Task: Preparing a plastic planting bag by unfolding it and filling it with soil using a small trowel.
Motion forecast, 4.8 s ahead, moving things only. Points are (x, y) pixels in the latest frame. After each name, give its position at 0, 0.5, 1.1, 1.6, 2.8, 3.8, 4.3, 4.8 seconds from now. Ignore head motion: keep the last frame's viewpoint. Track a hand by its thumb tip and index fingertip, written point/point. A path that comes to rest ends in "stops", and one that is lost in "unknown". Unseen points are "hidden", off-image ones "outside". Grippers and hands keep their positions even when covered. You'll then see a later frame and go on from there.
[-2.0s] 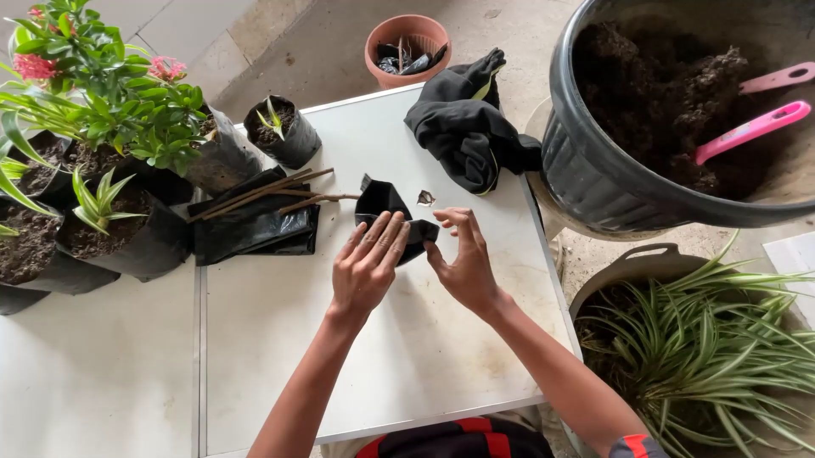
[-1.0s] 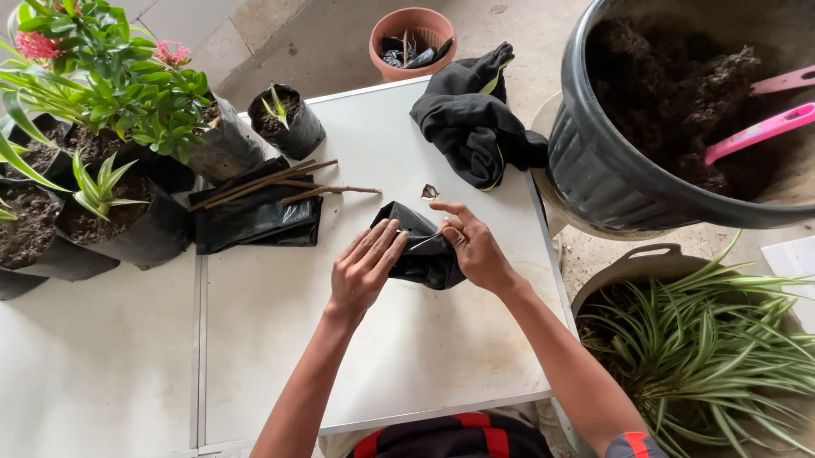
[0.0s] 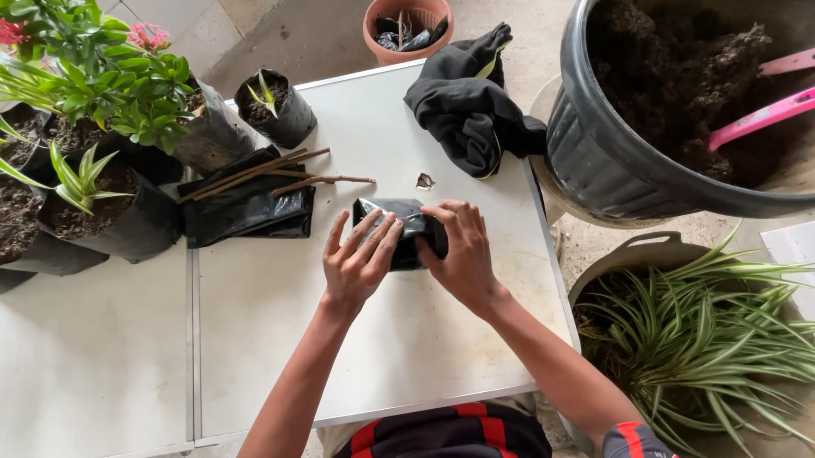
left hand: (394, 232)/(402, 225) (385, 232)/(397, 220) (377, 234)/(386, 229) (397, 239)/(404, 231) (398, 239)/(413, 230) (373, 236)/(382, 224) (379, 250)/(371, 231) (377, 244)/(380, 234)
right hand: (416, 239)/(422, 208) (422, 228)/(424, 220) (443, 219)/(434, 207) (445, 217)/(431, 193) (446, 215)/(435, 190) (425, 245)/(414, 240) (433, 236)/(418, 219) (442, 223)/(430, 202)

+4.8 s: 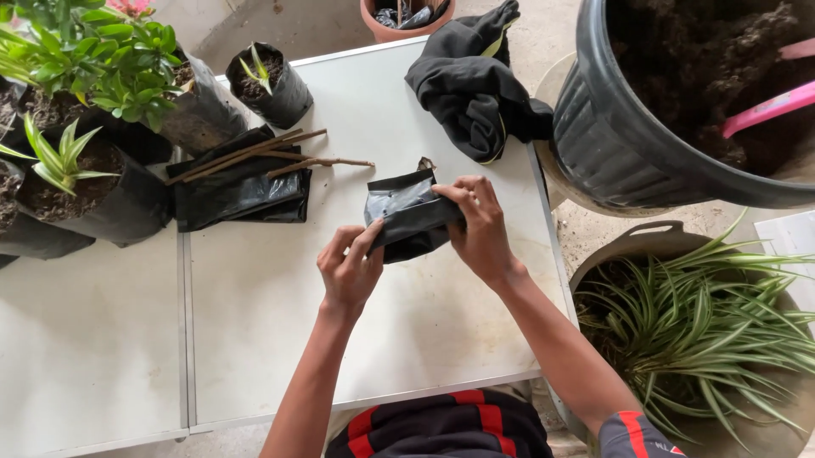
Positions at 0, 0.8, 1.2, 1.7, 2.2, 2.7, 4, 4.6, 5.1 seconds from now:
black plastic planting bag: (411, 219) (413, 227) (408, 226) (409, 232) (416, 238) (418, 235) (389, 208) (411, 207) (431, 215)
left hand: (377, 229)/(381, 219) (394, 227)/(406, 216) (362, 233)/(369, 219) (369, 243)/(377, 238) (365, 235)/(375, 226) (358, 237)/(371, 218) (417, 217)/(424, 210) (423, 217)/(440, 213) (418, 212)/(436, 198)
right hand: (445, 209)/(433, 186) (430, 217)/(415, 203) (444, 214)/(425, 201) (445, 226)/(438, 221) (453, 220)/(443, 204) (469, 195)/(460, 174) (428, 220)/(428, 209) (443, 215)/(441, 212) (450, 228)/(438, 212)

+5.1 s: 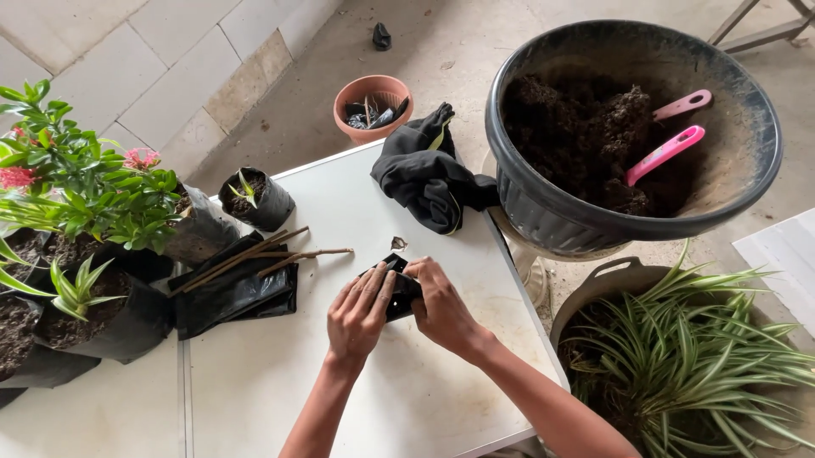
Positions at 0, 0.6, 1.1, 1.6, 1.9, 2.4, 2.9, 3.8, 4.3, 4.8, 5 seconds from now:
black plastic planting bag: (397, 288) (385, 277) (376, 273) (385, 301) (397, 305) (410, 316) (410, 317) (386, 299) (386, 302) (379, 306) (378, 309)
left hand: (383, 287)/(397, 273) (411, 287)/(413, 281) (389, 284)/(394, 277) (360, 287)/(375, 277) (380, 292)/(391, 290) (397, 316)/(383, 298) (386, 294)/(394, 281) (357, 303)/(376, 298) (367, 301)/(377, 293) (351, 314)/(355, 297) (340, 313)/(346, 307)
right hand: (419, 296)/(405, 284) (423, 288)/(412, 274) (410, 280)/(402, 271) (421, 291)/(411, 299) (429, 278)/(412, 279) (434, 263)/(414, 256) (428, 267)/(419, 247) (407, 286)/(410, 307) (397, 296)/(390, 275) (408, 283)/(399, 280) (416, 286)/(405, 290)

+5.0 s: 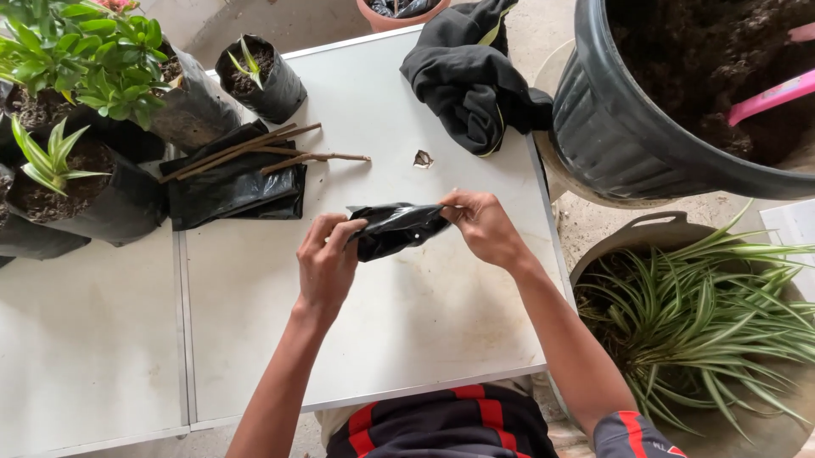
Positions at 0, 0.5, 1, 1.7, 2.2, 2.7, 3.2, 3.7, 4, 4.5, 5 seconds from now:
black plastic planting bag: (397, 229) (416, 238) (412, 232) (405, 242) (407, 243) (411, 258) (419, 270) (415, 263) (417, 255) (421, 256) (430, 256)
left hand: (354, 227)/(363, 222) (398, 224)/(412, 211) (372, 219)/(388, 200) (349, 234)/(365, 212) (366, 234)/(385, 213) (373, 233)/(386, 215) (376, 267)/(383, 252) (390, 255)/(394, 242) (386, 263)/(389, 249) (395, 269)/(384, 245) (392, 274)/(387, 246)
right hand: (443, 210)/(430, 213) (440, 215)/(421, 206) (450, 205)/(433, 186) (436, 212)/(420, 189) (427, 242)/(409, 202) (446, 235)/(425, 214) (457, 238)/(445, 232) (414, 253)/(405, 242) (444, 279)/(429, 251) (460, 263)/(450, 251) (461, 276)/(462, 235)

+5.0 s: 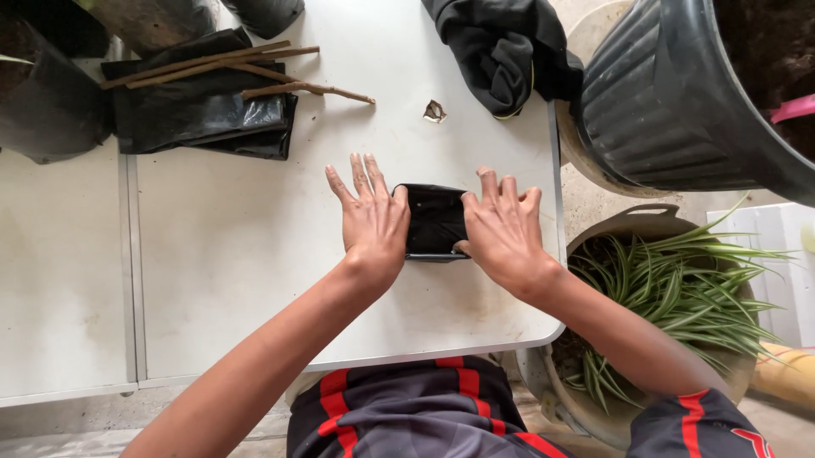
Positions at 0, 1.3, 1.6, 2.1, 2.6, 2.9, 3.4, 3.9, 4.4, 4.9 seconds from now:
black plastic planting bag: (434, 223) (443, 229) (441, 232) (440, 233) (436, 239) (435, 236) (442, 236) (452, 228) (453, 229) (556, 245)
left hand: (390, 237)/(388, 206) (401, 240)/(409, 224) (398, 270)/(402, 265) (414, 259)/(403, 256) (412, 272)/(407, 210) (409, 246)/(402, 216) (420, 254)/(413, 211) (438, 226)/(430, 202) (431, 227)/(394, 199) (507, 197)/(574, 222)
right hand: (465, 248)/(472, 204) (471, 249)/(470, 208) (467, 275)/(468, 254) (450, 265)/(467, 247) (467, 269)/(460, 212) (458, 250)/(452, 217) (457, 253)/(454, 218) (476, 241)/(480, 212) (479, 225)/(490, 192) (607, 245)/(617, 209)

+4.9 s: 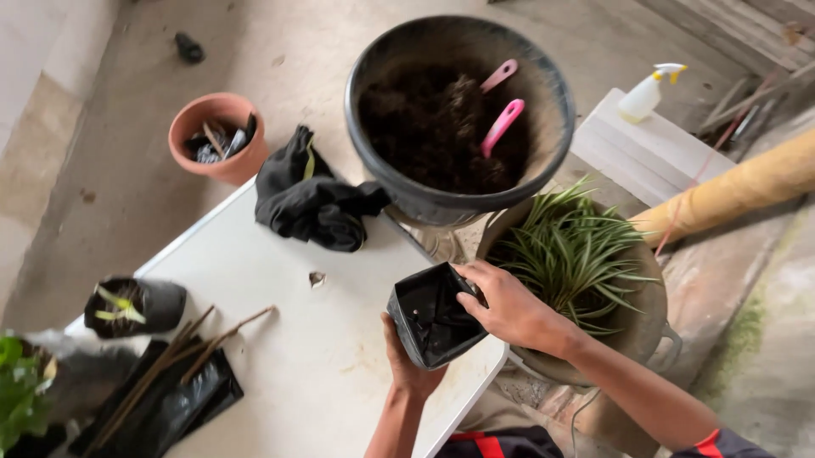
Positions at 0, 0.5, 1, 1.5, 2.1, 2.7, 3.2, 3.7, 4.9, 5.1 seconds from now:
black plastic planting bag: (437, 314) (466, 267) (437, 261) (418, 255) (372, 240) (393, 263) (396, 268) (404, 261) (390, 297) (387, 296)
bright pink trowel: (498, 131) (498, 131) (489, 135) (508, 119) (470, 88) (472, 143) (477, 149) (490, 119) (420, 288) (422, 291)
left hand: (386, 312)/(440, 286) (403, 256)/(477, 224) (372, 254)/(440, 222) (346, 250)/(423, 209) (305, 253)/(366, 192) (339, 274)/(385, 230) (340, 281)/(386, 239) (344, 272)/(398, 230) (345, 302)/(379, 282) (344, 298)/(378, 282)
right hand: (457, 296)/(451, 265) (531, 142)/(530, 103) (482, 125)/(487, 150) (511, 90)/(506, 117) (478, 71)/(482, 64) (479, 129)/(470, 132) (485, 133)/(475, 136) (505, 102)/(494, 107) (433, 287)/(449, 287) (434, 296)/(450, 289)

